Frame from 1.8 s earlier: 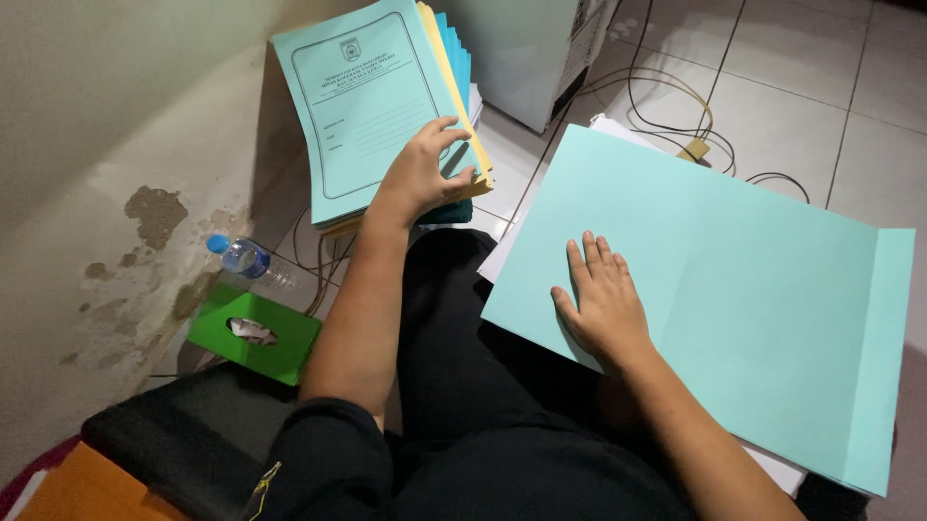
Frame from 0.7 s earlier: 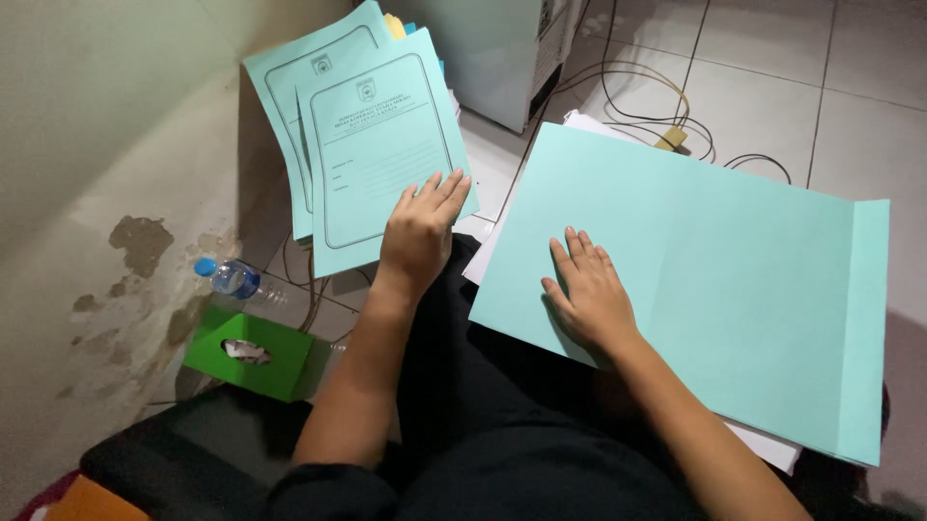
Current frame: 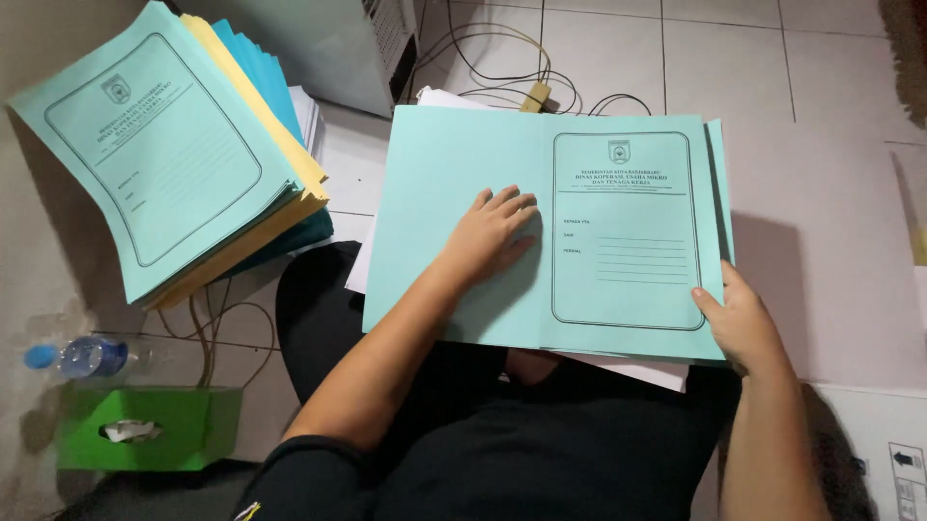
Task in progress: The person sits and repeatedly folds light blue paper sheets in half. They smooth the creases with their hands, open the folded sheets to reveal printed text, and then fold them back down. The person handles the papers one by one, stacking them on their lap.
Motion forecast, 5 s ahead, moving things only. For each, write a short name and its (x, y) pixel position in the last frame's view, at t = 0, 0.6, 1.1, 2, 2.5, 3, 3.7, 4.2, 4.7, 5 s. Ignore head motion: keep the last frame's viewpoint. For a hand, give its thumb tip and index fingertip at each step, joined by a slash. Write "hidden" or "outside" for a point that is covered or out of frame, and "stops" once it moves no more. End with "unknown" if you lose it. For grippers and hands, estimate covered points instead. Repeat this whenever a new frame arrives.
light blue printed paper folder: (629, 236) (626, 232) (624, 235) (618, 232) (630, 203) (548, 238) (545, 230) stops
left hand: (528, 240)/(533, 214) (542, 274)/(547, 212) (541, 279)/(544, 213) (541, 278)/(544, 212) (535, 254)/(549, 214) (320, 180)/(383, 106) (520, 198)/(530, 174) (520, 190)/(516, 162) (513, 195)/(511, 156) (511, 196)/(510, 159)
right hand: (698, 288)/(693, 260) (695, 294)/(724, 257) (702, 292)/(723, 255) (735, 260)/(704, 243) (603, 257)/(604, 232) (525, 272)/(532, 234) (536, 245)/(541, 205) (532, 186)/(541, 149) (528, 248)/(532, 203) (520, 151)/(533, 117)

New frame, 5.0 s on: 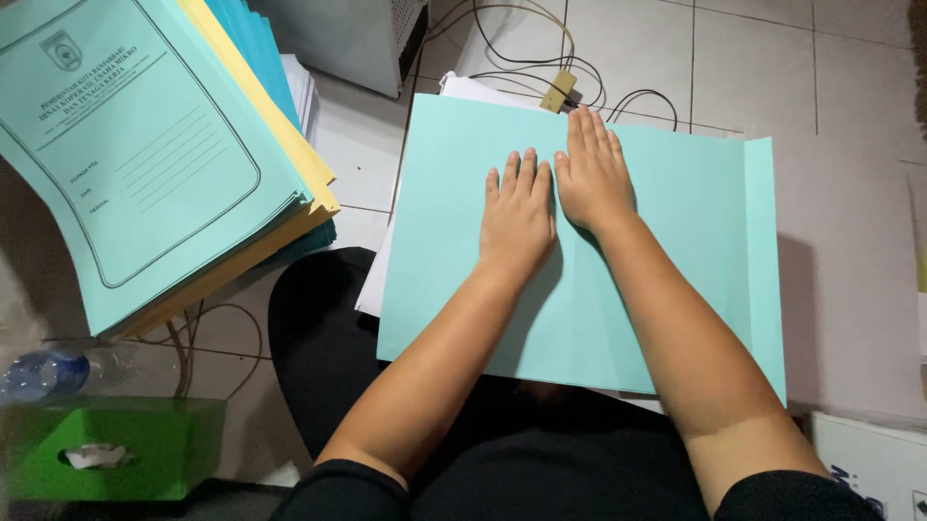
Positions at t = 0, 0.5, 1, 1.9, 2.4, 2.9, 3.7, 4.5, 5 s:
left hand: (544, 206)/(545, 164) (565, 211)/(553, 166) (582, 229)/(573, 178) (584, 214)/(563, 163) (583, 216)/(563, 166) (574, 207)/(553, 159) (551, 203)/(548, 160) (546, 199)/(544, 156) (606, 329)/(608, 279)
right hand: (557, 156)/(572, 117) (582, 239)/(607, 201) (715, 258)/(748, 234) (716, 259)/(742, 228) (711, 266)/(737, 233) (704, 167)/(716, 154) (556, 205)/(571, 158) (694, 213)/(738, 193) (687, 236)/(731, 215)

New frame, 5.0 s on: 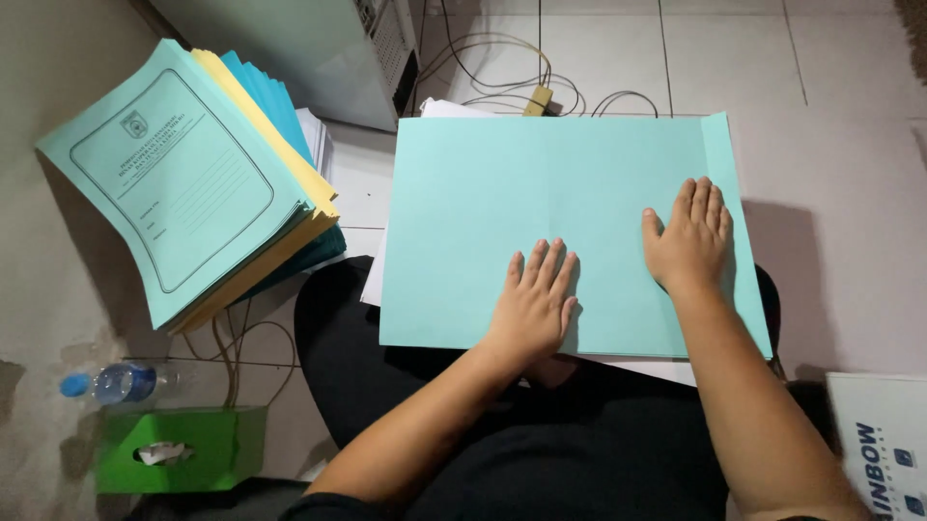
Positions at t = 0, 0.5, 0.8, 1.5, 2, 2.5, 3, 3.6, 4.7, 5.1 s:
light blue printed paper folder: (169, 181) (169, 181) (169, 181) (169, 181) (169, 181) (169, 181) (169, 181) (169, 181) (169, 181) (198, 197)
left hand: (574, 299)/(573, 256) (564, 141)/(546, 105) (563, 188)/(552, 153) (520, 192)/(518, 155) (510, 186)/(501, 152) (519, 180)/(497, 149) (524, 179)/(496, 145) (520, 185)/(507, 153) (293, 187)/(268, 191) (269, 204)/(277, 223)
right hand: (647, 211)/(691, 187) (653, 215)/(697, 184) (649, 214)/(691, 189) (534, 265)/(543, 221) (548, 143)/(572, 115) (675, 238)/(719, 215) (660, 151)/(688, 139) (540, 211)/(536, 170) (439, 270)/(437, 223) (440, 269)/(437, 223)

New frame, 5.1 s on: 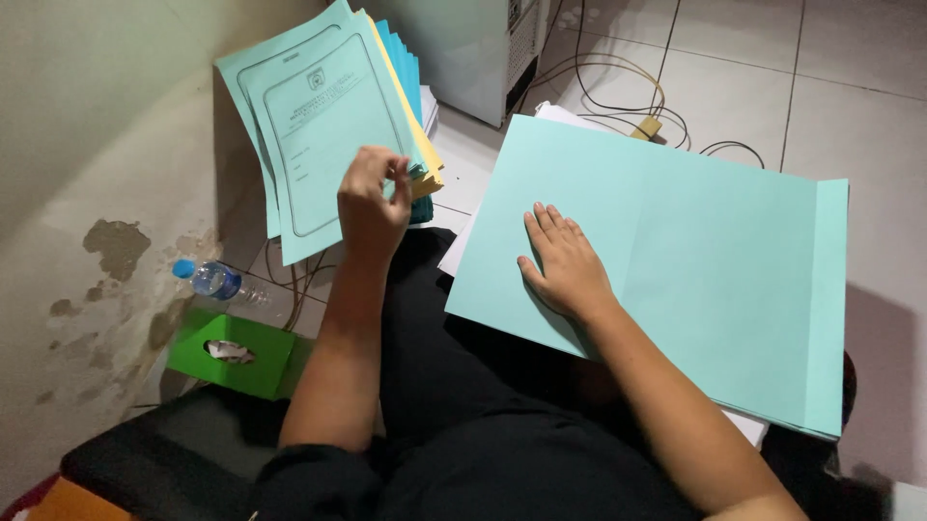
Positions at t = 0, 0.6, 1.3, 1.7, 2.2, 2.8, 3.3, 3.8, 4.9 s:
light blue printed paper folder: (333, 139) (515, 170) (731, 275) (732, 277) (724, 280) (716, 276) (744, 263) (644, 266) (634, 262)
left hand: (403, 158)/(403, 176) (595, 267)/(625, 246) (632, 280)/(641, 236) (634, 297)/(644, 241) (628, 304)/(641, 240) (626, 306)/(640, 242) (632, 276)/(644, 244) (553, 203)/(571, 197) (598, 246)/(610, 212)
right hand: (519, 260)/(527, 218) (619, 250)/(607, 229) (794, 331)/(803, 284) (791, 338)/(833, 296) (797, 335)/(843, 308) (772, 334)/(818, 299) (832, 303)/(784, 283) (616, 289)/(631, 254) (629, 177)/(643, 148)

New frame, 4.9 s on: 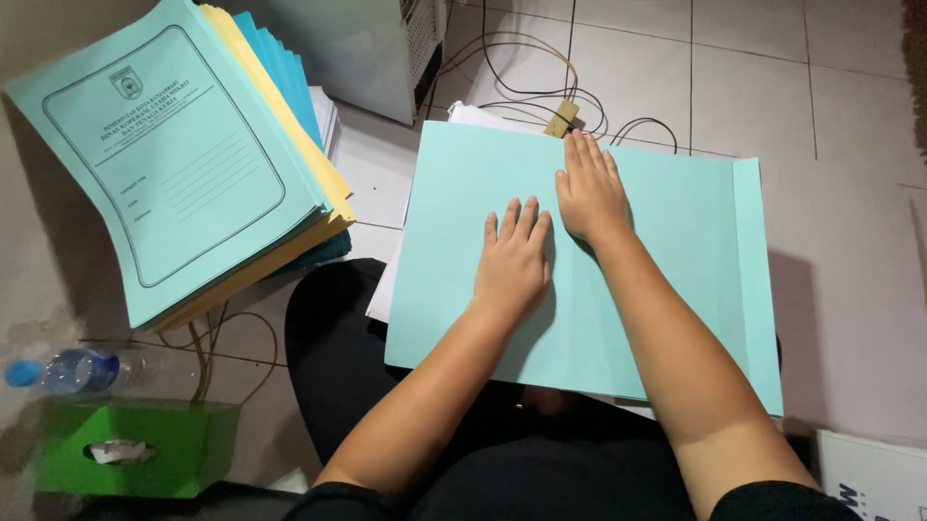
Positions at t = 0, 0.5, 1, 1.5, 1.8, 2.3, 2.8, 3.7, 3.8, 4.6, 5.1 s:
left hand: (538, 254)/(546, 214) (533, 253)/(539, 212) (534, 252)/(537, 211) (535, 248)/(534, 208) (581, 293)/(586, 252) (600, 222)/(591, 184) (595, 220)/(588, 182) (591, 217)/(584, 180) (592, 218)/(584, 180) (555, 193)/(550, 168) (575, 210)/(570, 184)
right hand: (559, 172)/(568, 138) (558, 286)/(569, 243) (552, 223)/(567, 184) (576, 217)/(590, 183) (637, 275)/(656, 242) (631, 278)/(655, 243) (704, 303)/(743, 279) (705, 243)/(736, 218) (703, 289)/(738, 262) (554, 178)/(565, 141) (676, 240)/(720, 219)

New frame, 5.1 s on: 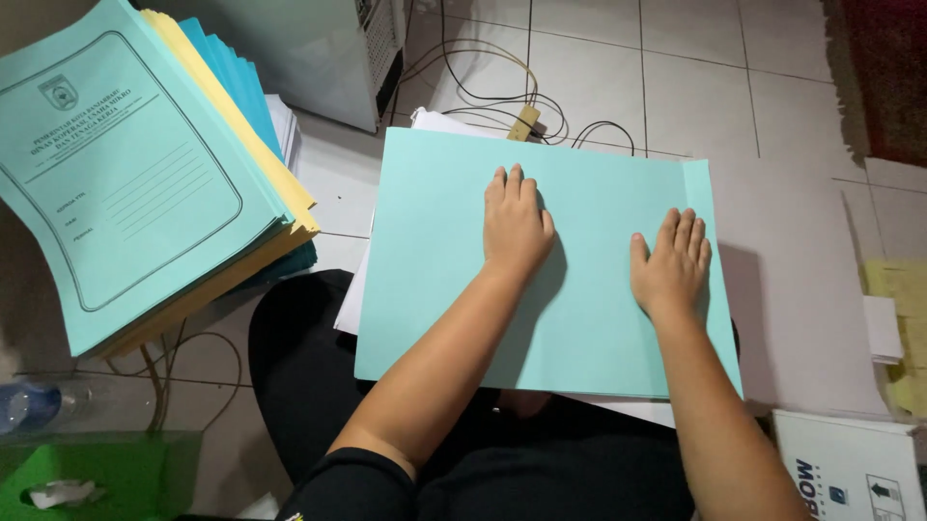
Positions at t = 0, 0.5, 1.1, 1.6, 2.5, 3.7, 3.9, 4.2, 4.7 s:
light blue printed paper folder: (542, 263) (542, 263) (542, 263) (542, 263) (542, 263) (542, 255) (538, 253) (547, 247) (567, 229)
left hand: (538, 212)/(532, 186) (561, 345)/(562, 300) (560, 166)/(540, 133) (562, 284)/(547, 240) (530, 280)/(511, 238) (389, 264)/(375, 286) (390, 269)/(376, 283) (390, 254)/(368, 236) (380, 234)/(372, 220)
right hand: (635, 236)/(673, 215) (631, 240)/(668, 218) (640, 239)/(675, 214) (630, 240)/(668, 217) (549, 148)/(575, 128) (690, 234)/(698, 227) (688, 230)/(697, 224) (713, 229)/(722, 224) (824, 235)/(826, 220)

